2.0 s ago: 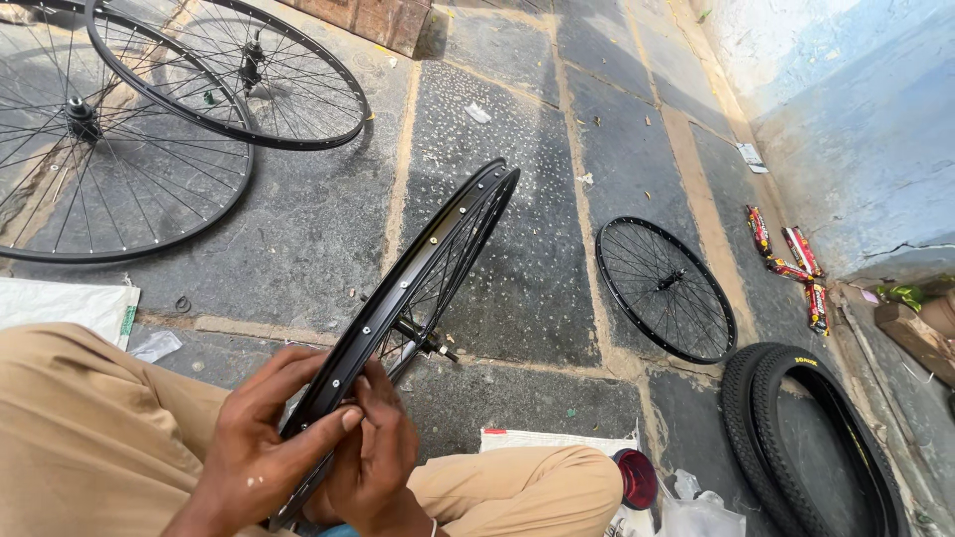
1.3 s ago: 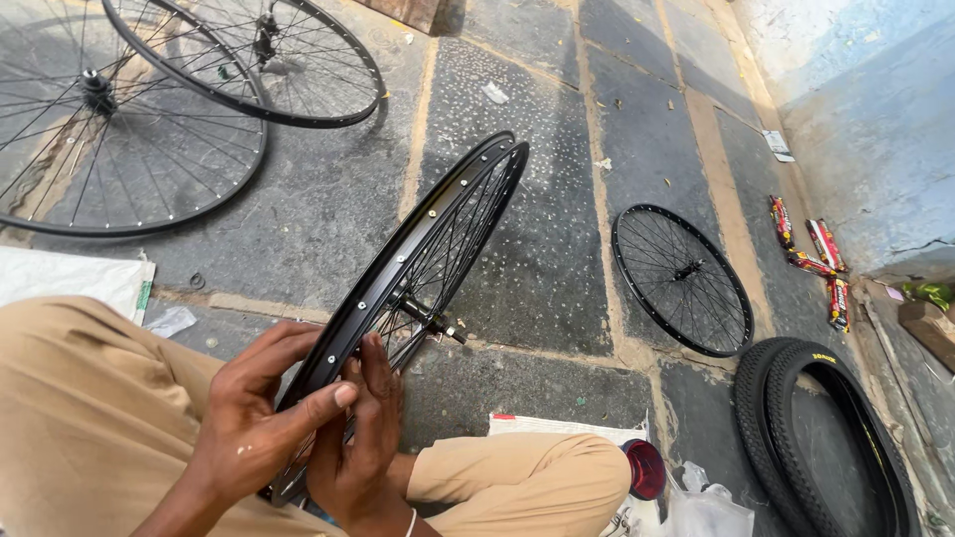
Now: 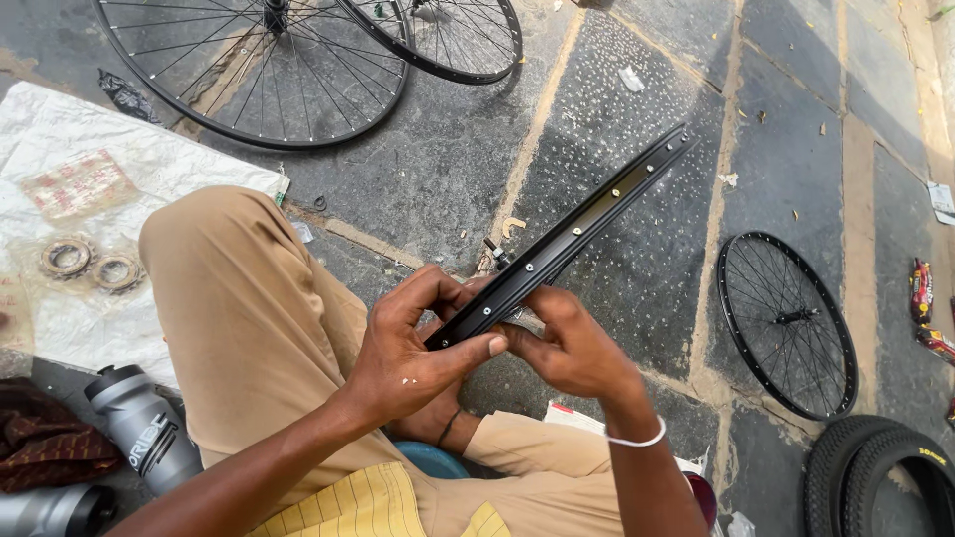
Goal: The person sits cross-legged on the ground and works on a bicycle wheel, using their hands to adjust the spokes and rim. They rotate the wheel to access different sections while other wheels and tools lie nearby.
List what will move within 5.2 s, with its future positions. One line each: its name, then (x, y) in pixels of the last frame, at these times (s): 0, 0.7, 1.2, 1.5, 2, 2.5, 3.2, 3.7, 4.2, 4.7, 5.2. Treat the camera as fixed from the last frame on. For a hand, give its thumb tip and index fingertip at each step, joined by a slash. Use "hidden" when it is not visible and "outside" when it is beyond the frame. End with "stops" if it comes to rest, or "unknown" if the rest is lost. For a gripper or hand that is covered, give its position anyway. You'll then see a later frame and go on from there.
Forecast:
left hand: (496, 340)/(472, 312) (517, 338)/(503, 273) (469, 358)/(459, 302) (459, 354)/(438, 328) (471, 370)/(469, 320) (472, 354)/(467, 303) (473, 355)/(463, 304) (481, 358)/(483, 305) (487, 363)/(486, 302) (481, 361)/(461, 302) (476, 357)/(471, 299)
right hand: (497, 332)/(483, 287) (494, 326)/(500, 305) (472, 345)/(480, 306) (454, 348)/(453, 292) (464, 351)/(488, 315) (473, 342)/(495, 313) (477, 331)/(480, 299) (476, 338)/(497, 313) (453, 346)/(484, 325) (453, 315)/(485, 298) (483, 336)/(492, 300)

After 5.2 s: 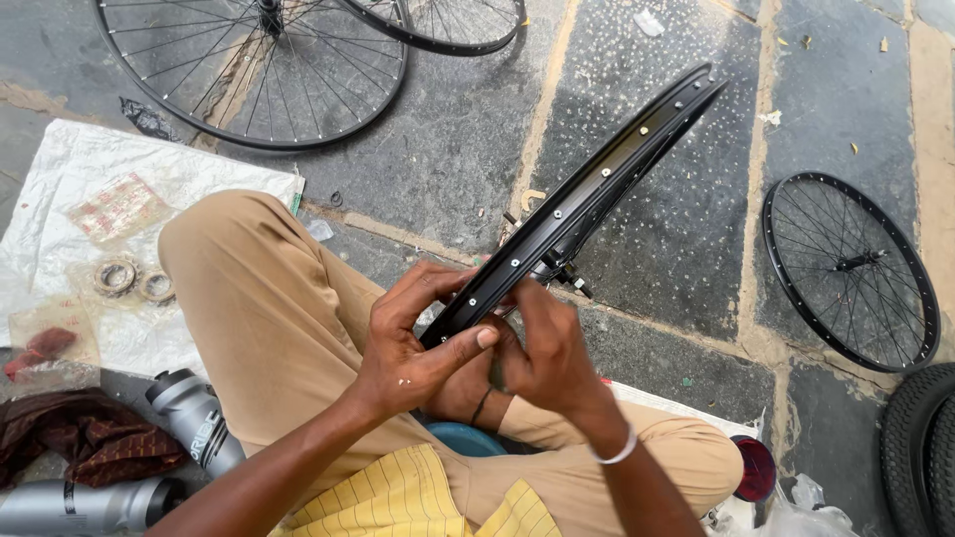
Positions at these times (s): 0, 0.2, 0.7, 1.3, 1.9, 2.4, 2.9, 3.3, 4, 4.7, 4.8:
black spoked bicycle wheel: (555, 227) (556, 223) (547, 227) (550, 226) (556, 219) (553, 227) (571, 226) (573, 220) (576, 229) (552, 233) (554, 228)
left hand: (488, 335)/(478, 274) (491, 328)/(471, 286) (485, 335)/(476, 273) (481, 337)/(474, 270) (489, 324)/(467, 290) (483, 334)/(473, 265) (501, 340)/(475, 296) (502, 337)/(494, 267) (506, 341)/(497, 288) (474, 324)/(454, 293) (473, 320)/(450, 288)
right hand: (496, 312)/(501, 274) (482, 298)/(496, 271) (484, 311)/(497, 282) (448, 332)/(483, 302) (486, 303)/(475, 250) (449, 326)/(481, 287) (484, 303)/(480, 277) (473, 327)/(501, 296) (479, 341)/(499, 324) (470, 333)/(470, 281) (485, 325)/(491, 276)

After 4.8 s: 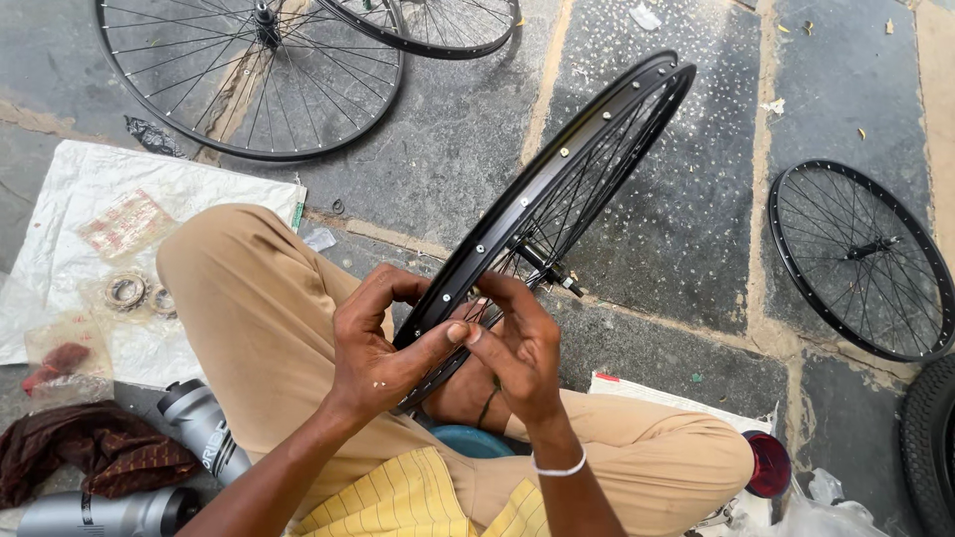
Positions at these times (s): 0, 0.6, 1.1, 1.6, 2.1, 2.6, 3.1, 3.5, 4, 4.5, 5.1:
black spoked bicycle wheel: (537, 231) (531, 239) (548, 239) (533, 239) (533, 242) (551, 238) stops
left hand: (459, 326)/(435, 294) (469, 353)/(478, 300) (481, 333)/(462, 299) (467, 334)/(466, 286) (480, 343)/(481, 297) (492, 342)/(472, 286) (486, 346)/(472, 312) (490, 335)/(471, 287) (492, 351)/(474, 313) (489, 350)/(468, 292) (511, 331)/(500, 268)
right hand: (471, 330)/(476, 281) (468, 318)/(504, 299) (480, 316)/(505, 305) (470, 324)/(481, 286) (466, 338)/(489, 311) (472, 312)/(506, 307) (491, 334)/(494, 275) (464, 322)/(506, 304) (512, 337)/(499, 284) (466, 327)/(505, 294) (532, 319)/(561, 289)

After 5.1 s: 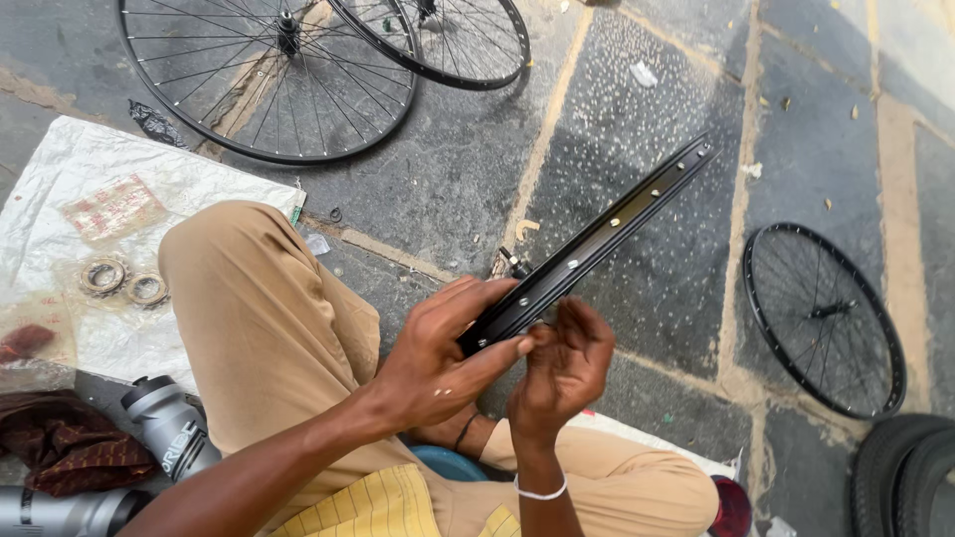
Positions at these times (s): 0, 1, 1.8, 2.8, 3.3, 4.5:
small metal spoke wrench: hidden (488, 348) (497, 335) hidden hidden (537, 297)
left hand: (524, 345)/(517, 284) (494, 375)/(501, 315) (478, 340)/(460, 283) (481, 358)/(490, 302) (477, 338)/(473, 285) (515, 294)/(500, 248)
right hand: (537, 335)/(567, 309) (487, 342)/(512, 320) (461, 325)/(493, 313) (465, 335)/(485, 320) (461, 322)/(475, 312) (523, 314)/(556, 296)

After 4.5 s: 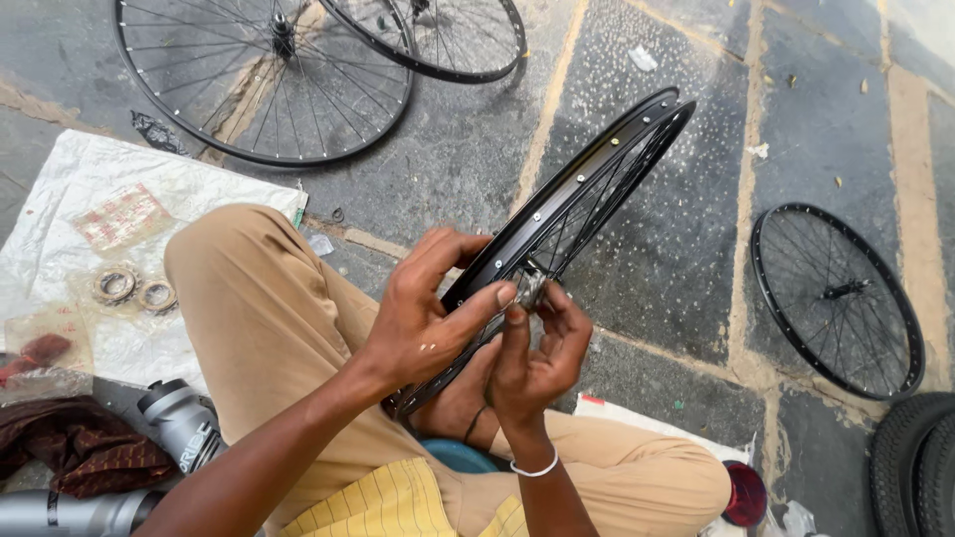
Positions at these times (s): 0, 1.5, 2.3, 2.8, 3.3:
small metal spoke wrench: (531, 292) (522, 307) (495, 275) hidden hidden
left hand: (506, 289)/(490, 245) (496, 333)/(478, 283) (501, 343)/(483, 277) (502, 346)/(488, 303) (496, 347)/(497, 294)
right hand: (518, 309)/(550, 290) (474, 315)/(509, 314) (484, 326)/(515, 307) (507, 328)/(510, 295) (480, 337)/(497, 314)

